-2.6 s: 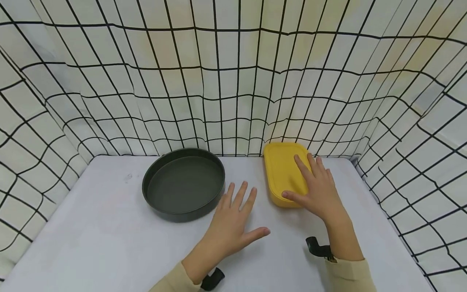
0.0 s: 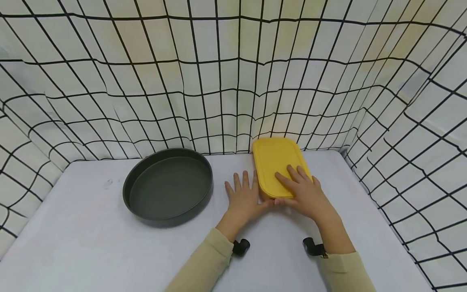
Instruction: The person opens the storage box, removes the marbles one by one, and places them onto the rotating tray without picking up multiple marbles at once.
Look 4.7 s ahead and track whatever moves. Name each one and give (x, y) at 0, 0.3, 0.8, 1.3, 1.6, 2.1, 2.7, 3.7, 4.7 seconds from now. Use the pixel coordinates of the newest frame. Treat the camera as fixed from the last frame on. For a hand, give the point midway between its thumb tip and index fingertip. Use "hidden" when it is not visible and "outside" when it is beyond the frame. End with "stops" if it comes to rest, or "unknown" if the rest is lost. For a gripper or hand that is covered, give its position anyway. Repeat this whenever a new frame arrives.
yellow box lid: (281, 167) (281, 167) (281, 167) (282, 164) (282, 162) (281, 160) (281, 162) (289, 157) (314, 153)
right hand: (266, 187) (266, 186) (265, 186) (267, 182) (268, 180) (270, 179) (275, 180) (288, 170) (315, 167)

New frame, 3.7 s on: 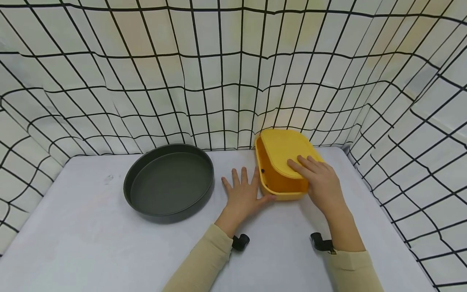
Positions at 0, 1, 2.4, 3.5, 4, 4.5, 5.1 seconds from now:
yellow box lid: (291, 154) (316, 150) (329, 169) (329, 173) stops
right hand: (289, 167) (317, 164) (327, 186) (318, 193) (315, 180) (287, 171) (260, 169)

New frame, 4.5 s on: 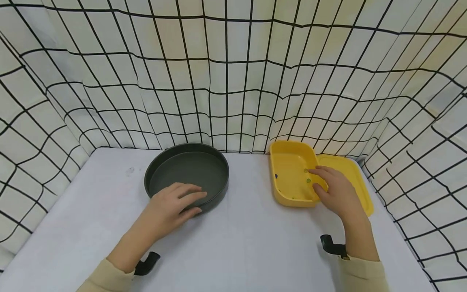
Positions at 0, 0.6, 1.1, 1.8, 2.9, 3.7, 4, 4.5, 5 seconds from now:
green glass marble: (309, 180) hidden hidden hidden hidden (275, 170) (267, 170) (258, 171) (236, 160)
left hand: (196, 202) (186, 205) (182, 208) stops
right hand: (302, 177) (275, 173) (269, 185) (269, 177) (269, 182) (263, 170) (256, 171) (246, 172) (226, 161)

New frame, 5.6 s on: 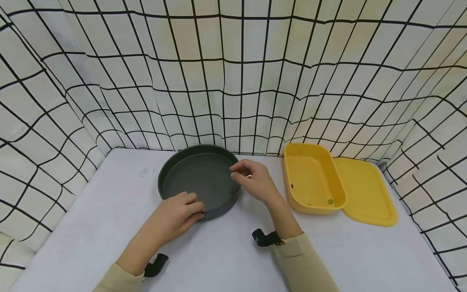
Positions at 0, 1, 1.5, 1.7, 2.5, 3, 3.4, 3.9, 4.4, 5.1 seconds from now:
green glass marble: (232, 172) (216, 189) (214, 192) (214, 193) (213, 197) stops
right hand: (223, 172) (209, 189) (206, 192) (206, 193) (205, 196) (204, 194) (224, 185) (259, 177) (274, 173) (286, 180)

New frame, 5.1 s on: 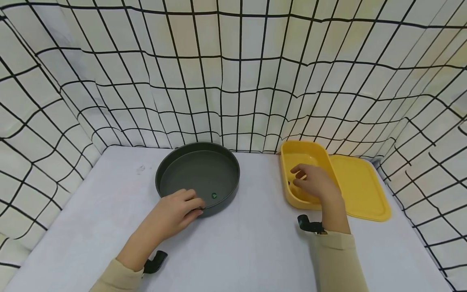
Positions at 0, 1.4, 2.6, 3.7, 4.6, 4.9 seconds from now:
blue glass marble: (289, 182) hidden (285, 169) (244, 181) (219, 182) (215, 181)
right hand: (283, 177) (282, 186) (276, 170) (236, 181) (213, 183) (208, 181)

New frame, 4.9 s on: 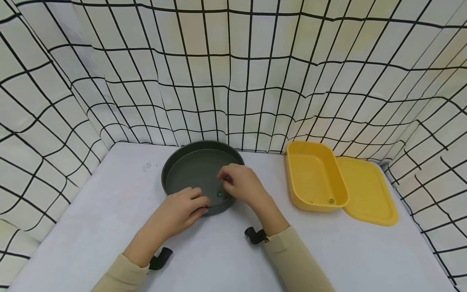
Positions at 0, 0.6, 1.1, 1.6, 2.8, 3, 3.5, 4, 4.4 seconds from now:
blue glass marble: (220, 179) (219, 185) (219, 186) (219, 190) stops
right hand: (214, 180) (211, 184) (212, 184) (215, 178) (262, 168) (271, 168) (287, 168) (292, 171) (297, 173)

